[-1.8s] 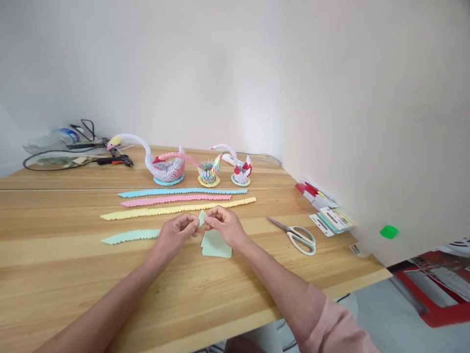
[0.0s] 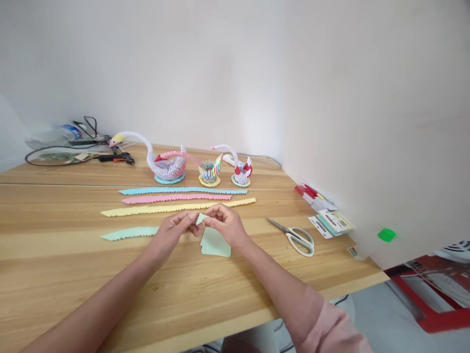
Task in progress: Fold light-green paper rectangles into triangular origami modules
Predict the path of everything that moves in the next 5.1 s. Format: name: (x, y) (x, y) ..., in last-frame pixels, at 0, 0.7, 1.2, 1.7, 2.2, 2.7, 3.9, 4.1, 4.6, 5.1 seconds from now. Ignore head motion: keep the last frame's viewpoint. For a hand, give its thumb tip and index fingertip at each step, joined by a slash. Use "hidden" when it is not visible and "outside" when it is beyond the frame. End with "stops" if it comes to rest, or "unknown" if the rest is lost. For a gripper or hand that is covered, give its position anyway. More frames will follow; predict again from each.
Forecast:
right hand: (203, 221)/(205, 216) (204, 220)/(202, 216) (203, 221)/(201, 220) (206, 219)/(204, 220) (206, 218)/(203, 220) (207, 216)/(205, 214) (210, 221)/(206, 224) (209, 222)/(206, 225) (210, 219)/(207, 222) (208, 223)/(206, 226)

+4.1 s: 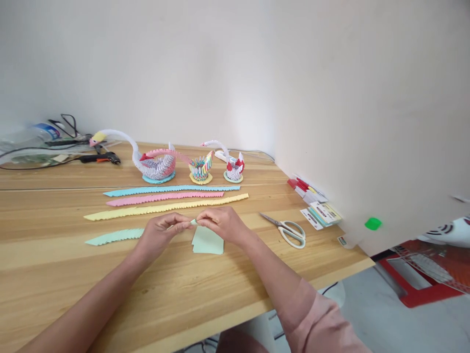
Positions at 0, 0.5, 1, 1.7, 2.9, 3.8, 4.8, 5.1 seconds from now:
left hand: (191, 223)/(191, 225) (191, 221)/(192, 222) (192, 221)/(193, 225) (187, 217)/(184, 228) (192, 222)/(191, 225) (190, 219)/(189, 210) (190, 220)/(191, 222) (191, 221)/(191, 222)
right hand: (200, 220)/(197, 223) (200, 217)/(198, 220) (199, 221)/(197, 224) (199, 221)/(194, 212) (199, 217)/(200, 222) stops

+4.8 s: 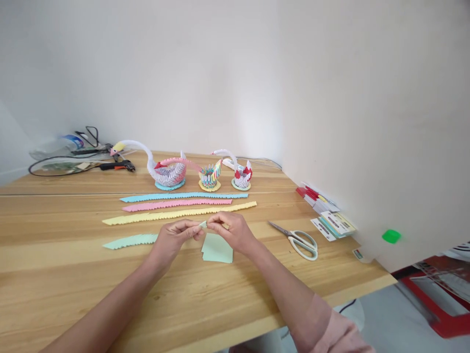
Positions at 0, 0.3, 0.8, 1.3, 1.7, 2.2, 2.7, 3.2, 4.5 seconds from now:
left hand: (202, 227)/(202, 230) (202, 228)/(202, 229) (200, 225)/(204, 225) (203, 228)/(204, 229) (202, 225)/(200, 229) (199, 224)/(198, 221) (188, 235)/(191, 233) (188, 238)/(195, 237) (191, 232)/(196, 230)

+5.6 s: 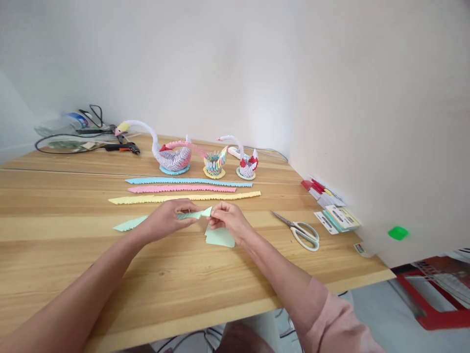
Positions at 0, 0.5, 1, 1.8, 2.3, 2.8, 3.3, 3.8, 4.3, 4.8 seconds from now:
light-green folded paper module: (207, 212) (210, 209) (208, 211) (207, 211) (205, 215) (200, 217) (198, 215) hidden hidden hidden
light-green strip of origami modules: (158, 218) (156, 218) (157, 218) (155, 219) (157, 221) (157, 221) (151, 219) stops
light-green paper rectangle: (220, 236) (220, 236) (220, 236) (220, 236) (220, 236) (220, 236) (220, 236) (220, 236) (220, 236) (222, 225)
right hand: (210, 212)/(213, 214) (211, 210)/(214, 213) (210, 211)/(214, 213) (210, 212)/(214, 213) (205, 215)/(209, 218) (206, 218)/(202, 212) (202, 220)/(198, 216) unknown

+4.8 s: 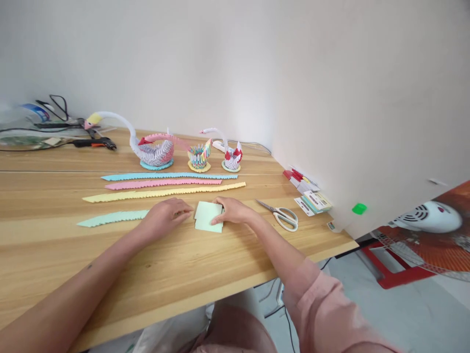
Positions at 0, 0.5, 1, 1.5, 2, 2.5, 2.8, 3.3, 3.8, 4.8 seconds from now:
light-green paper rectangle: (209, 216) (208, 201) (195, 210) (194, 206) (193, 208) (193, 205) (192, 205) (192, 206) (193, 202) (197, 205)
left hand: (191, 212)/(194, 212) (190, 204)/(192, 209) (194, 205)/(189, 215) (192, 202)/(189, 212) (195, 208)/(192, 221) (198, 212)/(197, 216) (196, 209)/(194, 218) (194, 205)/(188, 220) (195, 205)/(190, 214) (195, 206)/(185, 219)
right hand: (211, 224)/(211, 208) (215, 203)/(216, 206) (215, 191)/(205, 185) (201, 196)/(201, 187) (201, 204)/(204, 205) (200, 204)/(199, 191) (200, 204)/(198, 192) (200, 205)/(197, 194) (204, 197)/(203, 201) (195, 210)/(197, 207)

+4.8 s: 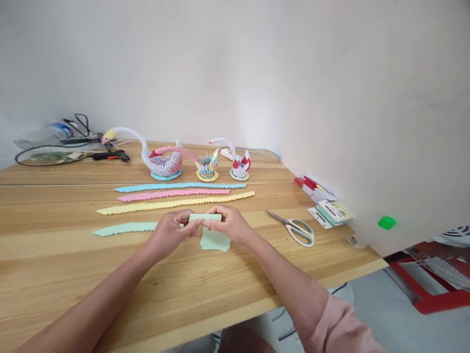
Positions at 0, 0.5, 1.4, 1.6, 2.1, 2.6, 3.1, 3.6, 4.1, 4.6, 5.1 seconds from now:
light-green paper rectangle: (206, 219) (200, 215) (200, 218) (198, 212) (202, 220) (204, 217) (205, 216) (204, 216) (203, 221) stops
left hand: (203, 220)/(193, 233) (197, 216)/(187, 229) (199, 216)/(194, 228) (200, 219)/(197, 230) (200, 217)/(198, 232) (200, 228)/(200, 239) (203, 224)/(201, 237) (204, 219)/(202, 224) (209, 225)/(208, 234) (208, 224)/(206, 238) (209, 227)/(206, 242)
right hand: (203, 224)/(206, 221) (211, 216)/(210, 205) (209, 218)/(203, 217) (207, 219)/(206, 220) (208, 220)/(203, 215) (207, 219)/(208, 220) (207, 220)/(208, 209) (206, 220)/(205, 208) (208, 216)/(206, 218) (208, 217)/(206, 218) (204, 220)/(203, 222)

